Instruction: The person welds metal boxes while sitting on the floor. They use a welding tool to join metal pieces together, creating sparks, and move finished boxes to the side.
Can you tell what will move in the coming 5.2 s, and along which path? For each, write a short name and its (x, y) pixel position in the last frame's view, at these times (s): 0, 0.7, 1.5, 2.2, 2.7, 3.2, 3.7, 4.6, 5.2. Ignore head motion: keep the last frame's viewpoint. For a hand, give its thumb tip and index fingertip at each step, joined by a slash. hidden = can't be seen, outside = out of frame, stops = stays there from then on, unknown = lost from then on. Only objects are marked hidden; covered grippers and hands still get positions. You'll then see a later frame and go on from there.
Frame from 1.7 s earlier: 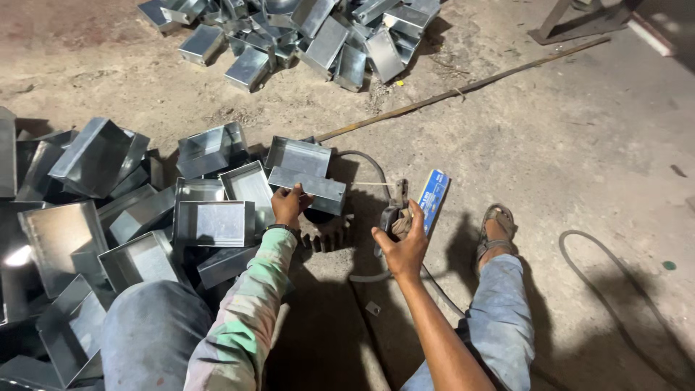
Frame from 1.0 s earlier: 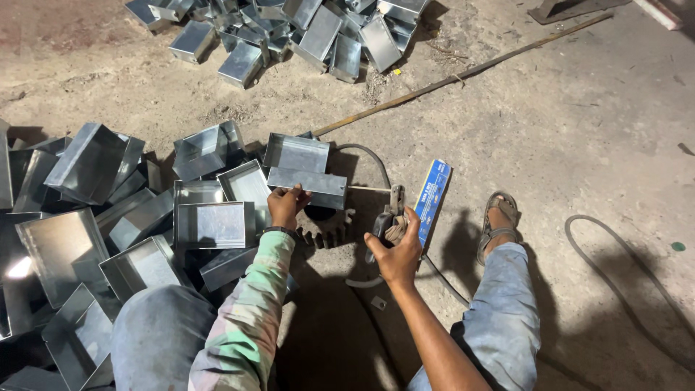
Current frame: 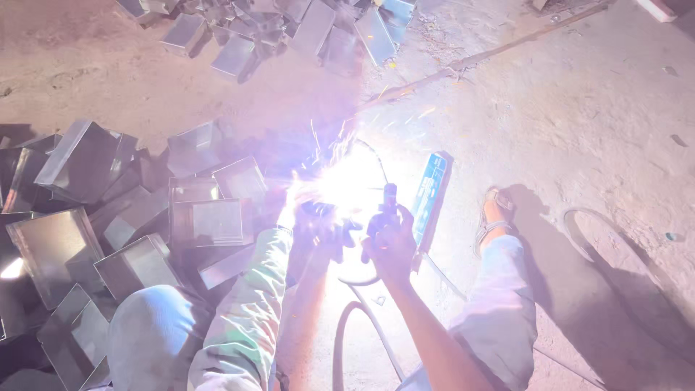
left hand: (299, 181)/(313, 184) (287, 180)/(281, 185) (267, 184)/(262, 188) (279, 181)/(281, 185) (282, 178)/(288, 184) (303, 161)/(297, 162) (324, 175)/(325, 173) (304, 157)/(305, 153) (278, 138)/(276, 137)
right hand: (364, 238)/(380, 212) (362, 234)/(397, 204) (359, 235)/(398, 202) (362, 240)/(386, 212) (366, 229)/(406, 203) (367, 228)/(410, 203) (367, 231)/(411, 207) (365, 237)/(408, 212) (365, 238)/(406, 211)

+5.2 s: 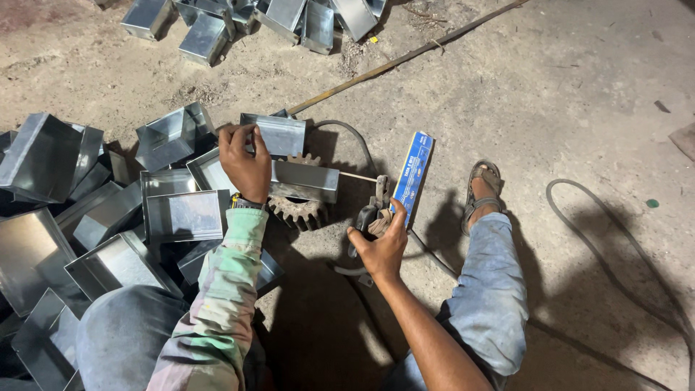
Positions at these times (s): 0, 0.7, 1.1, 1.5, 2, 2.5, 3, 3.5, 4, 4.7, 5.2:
welding electrode holder with rod: (375, 211) (375, 211) (374, 213) (373, 212) (390, 205) (392, 206) (388, 208) (375, 207) (369, 209) stops
open sheet-metal box: (300, 180) (300, 180) (300, 180) (300, 180) (298, 180) (303, 199) (304, 194) (294, 169) stops
left hand: (255, 129)/(253, 128) (255, 131)/(252, 131) (256, 134)/(251, 138) (258, 133)/(255, 134) (302, 191)/(299, 160) (307, 225)/(310, 219) (290, 172)/(291, 173) (265, 160)/(264, 167) (241, 164)/(235, 165) (241, 167)/(237, 166) (243, 171)/(239, 168)
right hand: (352, 229)/(393, 199) (353, 231)/(390, 200) (353, 233)/(386, 201) (350, 232)/(385, 202) (365, 218)/(410, 196) (365, 219)/(408, 198) (363, 221)/(404, 199) (353, 228)/(390, 196) (349, 232)/(386, 196) (348, 236)/(380, 201) (346, 235)/(372, 197)

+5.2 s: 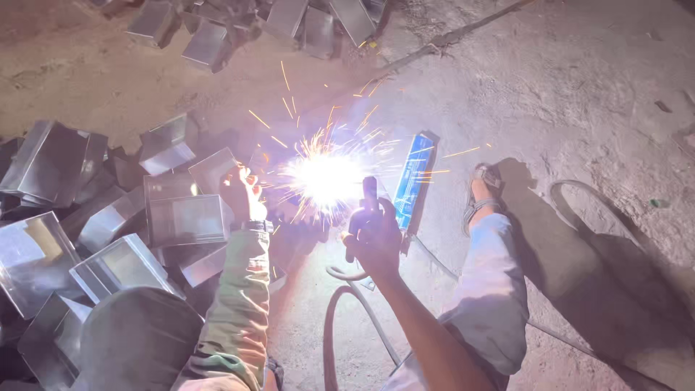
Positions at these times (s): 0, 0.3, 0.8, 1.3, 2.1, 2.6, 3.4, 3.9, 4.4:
welding electrode holder with rod: (366, 211) (369, 208) (376, 206) (371, 207) (366, 210) (365, 212) (383, 202) (404, 198) (411, 186)
open sheet-metal box: (292, 173) (292, 173) (290, 173) (291, 176) (295, 179) (295, 179) (295, 179) (306, 183) (308, 197)
left hand: (244, 171)/(240, 169) (243, 171)/(239, 169) (275, 161)/(262, 160) (304, 160)/(302, 158) (261, 128)/(259, 128) (258, 126)/(249, 126) (261, 128)/(256, 125) (311, 183)/(306, 164) (313, 198)/(317, 188)
right hand: (346, 233)/(371, 195) (348, 231)/(378, 197) (353, 223)/(394, 196) (347, 225)/(389, 198) (342, 228)/(381, 200) (343, 234)/(380, 198) (361, 220)/(402, 195) (376, 206)/(426, 189) (389, 197)/(437, 183)

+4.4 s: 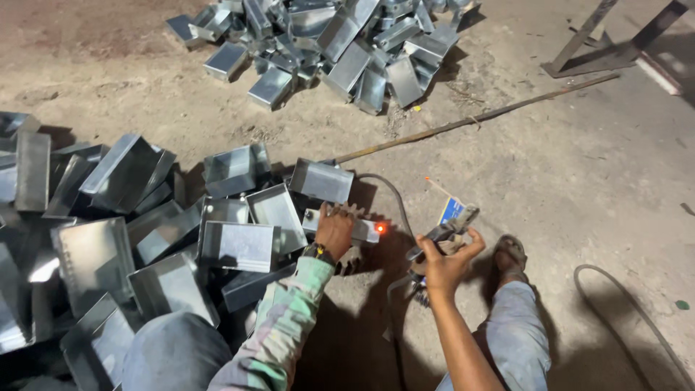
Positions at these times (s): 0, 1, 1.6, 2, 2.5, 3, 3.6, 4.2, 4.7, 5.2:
welding electrode holder with rod: (445, 230) (459, 254) (428, 259) (423, 260) (408, 253) (396, 250) (390, 246) (390, 248) (392, 247) (402, 245)
open sheet-metal box: (342, 227) outside hidden hidden hidden hidden hidden hidden hidden hidden
open sheet-metal box: (239, 245) (239, 245) (239, 245) (228, 227) (301, 178) (334, 201) stops
left hand: (346, 229)/(350, 221) (273, 15)/outside (283, 203)/(278, 201) (265, 206)/(245, 219) (327, 190)/(330, 192) (328, 205)/(322, 203) (279, 221)/(271, 218) (279, 226)/(272, 223) (286, 226)/(279, 222) (319, 189)/(312, 186)
right hand: (423, 238)/(469, 231) (443, 251)/(481, 242) (416, 258)/(449, 248) (409, 259)/(444, 249) (387, 257)/(425, 246) (372, 262)/(413, 240) (365, 259)/(405, 234) (367, 264)/(399, 239) (367, 258)/(396, 242) (376, 255)/(419, 238)

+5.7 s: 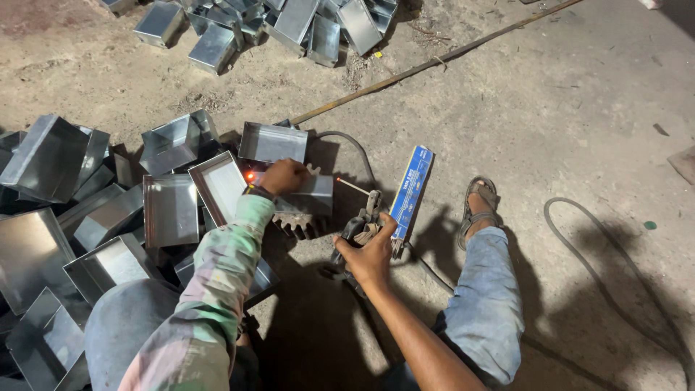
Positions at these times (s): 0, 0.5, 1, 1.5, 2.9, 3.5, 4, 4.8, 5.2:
welding electrode holder with rod: (362, 225) (363, 227) (363, 231) (363, 235) (376, 218) (367, 216) (362, 213) stops
open sheet-metal box: (295, 192) (300, 200) (302, 197) (298, 197) (293, 193) (290, 181) stops
left hand: (305, 177)/(307, 172) (314, 188)/(307, 185) (298, 177)/(292, 160) (288, 135)/(281, 132) (296, 211)/(300, 208) (283, 167)/(284, 168) (273, 169)/(274, 175) (228, 198)/(219, 198) (229, 199)/(225, 199)
right hand: (337, 237)/(381, 215) (337, 240)/(384, 219) (338, 249)/(381, 226) (336, 252)/(377, 226) (351, 225)/(400, 212) (340, 230)/(386, 208) (341, 230)/(379, 201) (337, 229)/(373, 200) (336, 231)/(365, 203)

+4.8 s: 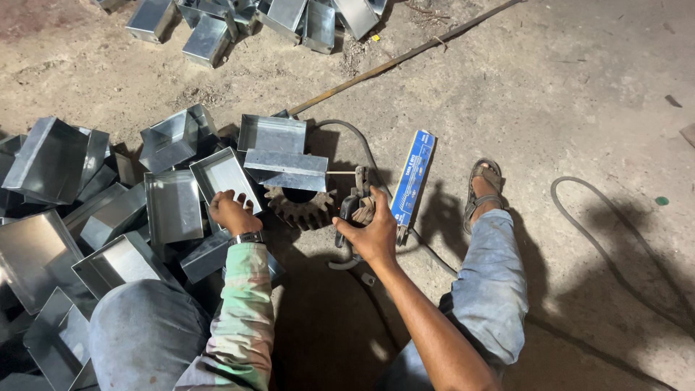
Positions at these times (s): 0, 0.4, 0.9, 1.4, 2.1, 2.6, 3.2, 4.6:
welding electrode holder with rod: (357, 202) (359, 204) (365, 199) (368, 200) (373, 206) (366, 207) (364, 213) (388, 197)
open sheet-metal box: (286, 171) (286, 171) (286, 171) (286, 171) (291, 187) stops
left hand: (230, 194)/(221, 194) (231, 194)/(226, 194) (246, 188)/(244, 189) (279, 165)/(271, 157) (307, 174)/(306, 171) (299, 178)/(297, 168) (295, 180)/(295, 171) (296, 175)/(292, 166)
right hand: (336, 219)/(371, 187) (336, 220)/(363, 191) (342, 213)/(364, 192) (346, 212)/(385, 193) (348, 218)/(391, 198) (344, 222)/(384, 199) (342, 229)/(380, 204) (362, 206)/(401, 193)

